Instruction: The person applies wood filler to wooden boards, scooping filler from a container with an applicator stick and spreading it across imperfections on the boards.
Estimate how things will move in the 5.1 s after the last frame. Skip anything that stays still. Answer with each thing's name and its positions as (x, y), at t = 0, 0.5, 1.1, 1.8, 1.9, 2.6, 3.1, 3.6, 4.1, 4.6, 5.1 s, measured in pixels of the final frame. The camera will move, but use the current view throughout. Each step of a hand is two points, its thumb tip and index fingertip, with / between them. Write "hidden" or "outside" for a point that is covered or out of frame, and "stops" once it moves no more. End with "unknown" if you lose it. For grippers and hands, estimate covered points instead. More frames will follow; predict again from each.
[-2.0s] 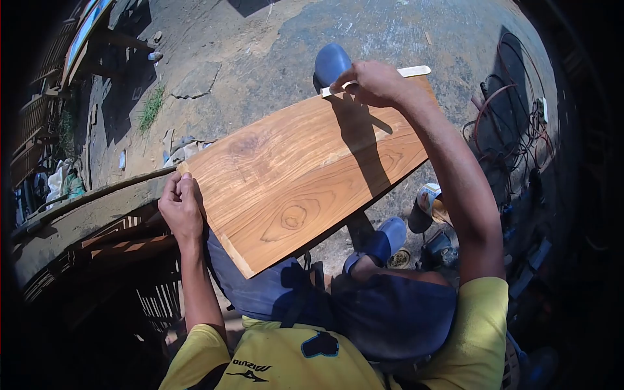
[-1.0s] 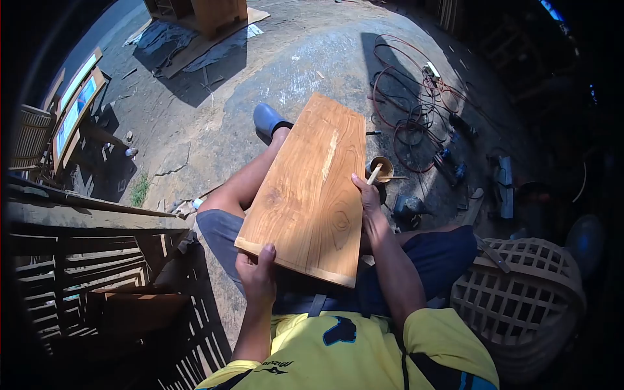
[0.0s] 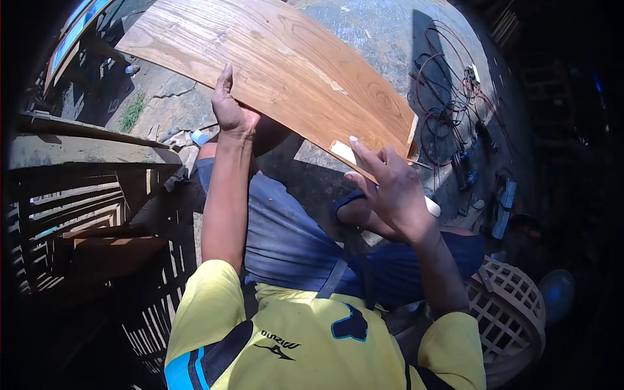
wooden board: (278, 68) (257, 73) (276, 84) (290, 93) (289, 93) (288, 86) (287, 86) (281, 88) (286, 87) stops
flat pale applicator stick: (382, 177) (377, 152) (443, 156) (418, 162) (417, 158) (410, 156) (386, 161) (385, 164) (376, 147) (398, 176) (383, 155)
left hand: (225, 67)/(240, 53) (217, 73)/(224, 60) (212, 80)/(220, 71) (217, 81)/(225, 73) (218, 80)/(226, 73) (227, 76)/(233, 67) (227, 78)/(234, 68) (227, 77)/(233, 68) (231, 78)/(238, 69) stops
right hand: (355, 175)/(354, 142) (348, 138)/(340, 123) (433, 140)/(432, 137) (414, 156)/(414, 155) (417, 157)/(414, 153) (416, 158)/(406, 149) (368, 167)/(355, 149) (369, 174)/(361, 154) (356, 157)/(342, 140) (380, 186)/(375, 168) (366, 164)/(353, 149)

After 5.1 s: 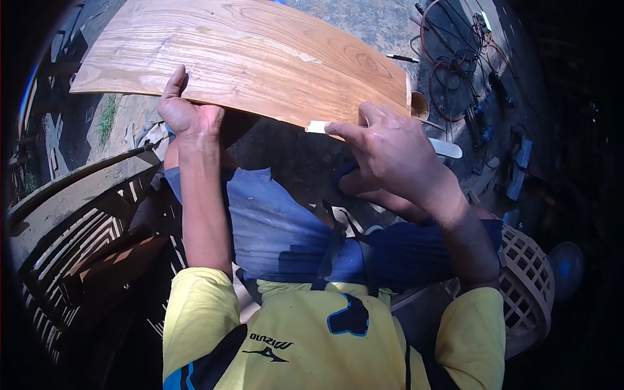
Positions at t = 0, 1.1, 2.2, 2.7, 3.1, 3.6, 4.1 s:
wooden board: (249, 60) (254, 56) (225, 44) (217, 43) (212, 41) (223, 42) (190, 48)
flat pale applicator stick: (383, 137) (385, 136) (354, 122) (308, 118) (314, 112) (344, 115) (360, 121)
left hand: (178, 68)/(186, 54) (172, 69)/(180, 56) (166, 71)/(178, 49) (160, 75)/(176, 51) (159, 74)/(174, 51) (152, 80)/(164, 56) (157, 78)/(166, 57)
right hand: (361, 151)/(343, 131) (364, 145)/(346, 124) (330, 128)/(308, 113) (287, 124)/(266, 106) (283, 119)/(266, 101) (343, 125)/(320, 103) (365, 131)/(357, 115)

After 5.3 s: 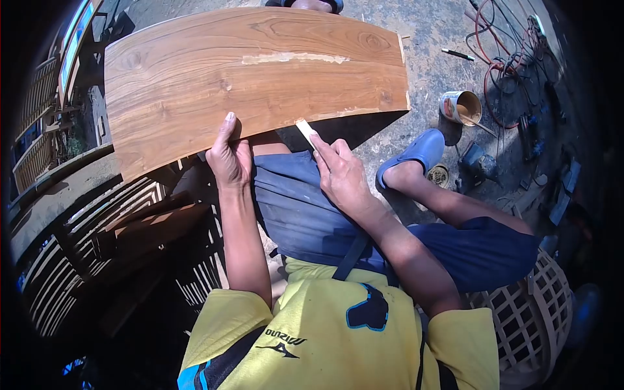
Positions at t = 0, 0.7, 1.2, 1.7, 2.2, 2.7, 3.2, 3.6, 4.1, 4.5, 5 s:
wooden board: (255, 76) (257, 76) (262, 74) (263, 76) (255, 75) (248, 81) (243, 82) (256, 87) (282, 86) (284, 89) (282, 81)
flat pale applicator stick: (317, 143) (313, 149) (357, 143) (343, 143) (347, 140) (303, 79) (283, 87) (286, 95) (495, 114) (475, 111) (490, 122)
left hand: (226, 118)/(226, 109) (231, 116)/(231, 107) (233, 115)/(231, 106) (237, 118)/(233, 109) (233, 118)/(230, 105) (204, 140)/(208, 119) (209, 141)/(209, 120) (212, 144)/(216, 126) (202, 152)/(212, 141) (201, 156)/(208, 143) (207, 150)/(212, 138)
right hand: (320, 158)/(316, 137) (312, 160)/(309, 139) (334, 141)/(325, 128) (341, 149)/(337, 132) (345, 145)/(341, 130) (304, 86)/(299, 72) (289, 95)/(287, 78) (288, 100)/(286, 85) (498, 114)/(496, 112) (471, 108)/(474, 109) (493, 127)/(490, 120)

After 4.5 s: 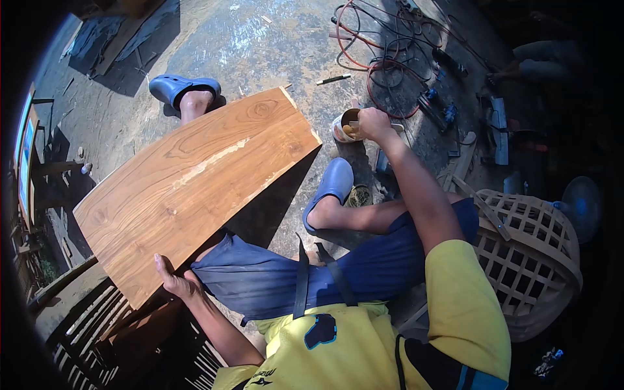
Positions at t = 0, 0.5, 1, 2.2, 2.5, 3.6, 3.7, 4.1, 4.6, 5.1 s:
wooden board: (195, 187) (191, 181) (200, 173) (168, 204) (166, 209) (164, 208) (169, 206) (173, 202) (182, 197) (198, 195)
flat pale applicator stick: (363, 125) (379, 127) (379, 135) (191, 207) (156, 228) (171, 217) (179, 207) (166, 222) (186, 210) (293, 125)
left hand: (154, 262)/(156, 249) (157, 256)/(159, 244) (163, 236)/(159, 226) (161, 264)/(160, 248) (161, 262)/(158, 246) (166, 261)/(161, 243) (168, 260)/(165, 244) (168, 261)/(165, 247) (169, 260)/(167, 245) (163, 263)/(166, 248)
right hand: (358, 124)/(361, 123) (382, 130)/(378, 125) (355, 128)/(358, 127) (196, 212)/(181, 201) (167, 233)/(149, 225) (161, 227)/(147, 222) (168, 217)/(156, 214) (177, 229)/(163, 219) (192, 215)/(179, 204) (298, 125)/(299, 125)

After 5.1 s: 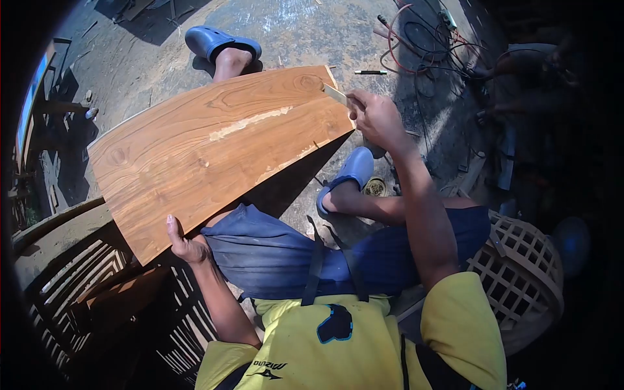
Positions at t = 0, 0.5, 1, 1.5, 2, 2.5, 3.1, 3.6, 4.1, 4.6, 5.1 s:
wooden board: (222, 151) (224, 141) (228, 143) (219, 147) (188, 155) (185, 152) (179, 158) (177, 163) (179, 161) (186, 158) (195, 153)
flat pale applicator stick: (346, 100) (397, 128) (403, 127) (401, 120) (150, 192) (131, 198) (131, 195) (126, 197) (139, 180) (160, 166) (196, 156)
left hand: (166, 220)/(172, 204) (160, 223)/(161, 209) (162, 219)/(171, 213) (164, 223)/(167, 203) (177, 216)/(178, 201) (187, 215)/(188, 200) (177, 217)/(182, 201) (177, 218)/(175, 205) (180, 218)/(176, 204) (187, 215)/(179, 207) (175, 220)/(169, 205)
right hand: (352, 101)/(350, 101) (391, 121)/(392, 120) (409, 128)/(403, 124) (408, 123)/(402, 119) (158, 198)/(143, 185) (144, 205)/(126, 199) (139, 194)/(124, 188) (138, 203)/(119, 195) (148, 183)/(137, 176) (171, 172)/(162, 165) (200, 162)/(193, 152)

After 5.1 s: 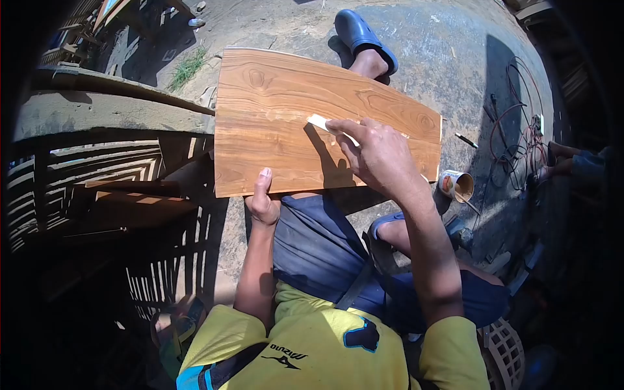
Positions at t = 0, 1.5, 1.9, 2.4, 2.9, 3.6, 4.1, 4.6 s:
wooden board: (322, 125) (335, 129) (337, 133) (337, 133) (346, 137) (350, 132) (344, 128) (323, 127)
flat pale applicator stick: (341, 133) (378, 152) (387, 207) (372, 211) (382, 220) (428, 184) (444, 156) (327, 144)
left hand: (264, 173)/(262, 155) (249, 167)/(257, 151) (246, 163)/(253, 145) (245, 163)/(250, 147) (245, 162)/(250, 145) (245, 162)/(249, 142) (250, 165)/(254, 148) (267, 170)/(266, 154)
right hand: (344, 140)/(338, 127) (374, 154)/(370, 142) (387, 213)/(391, 197) (370, 218)/(372, 201) (381, 220)/(380, 209) (430, 184)/(428, 177) (444, 160)/(445, 155) (325, 154)/(321, 131)

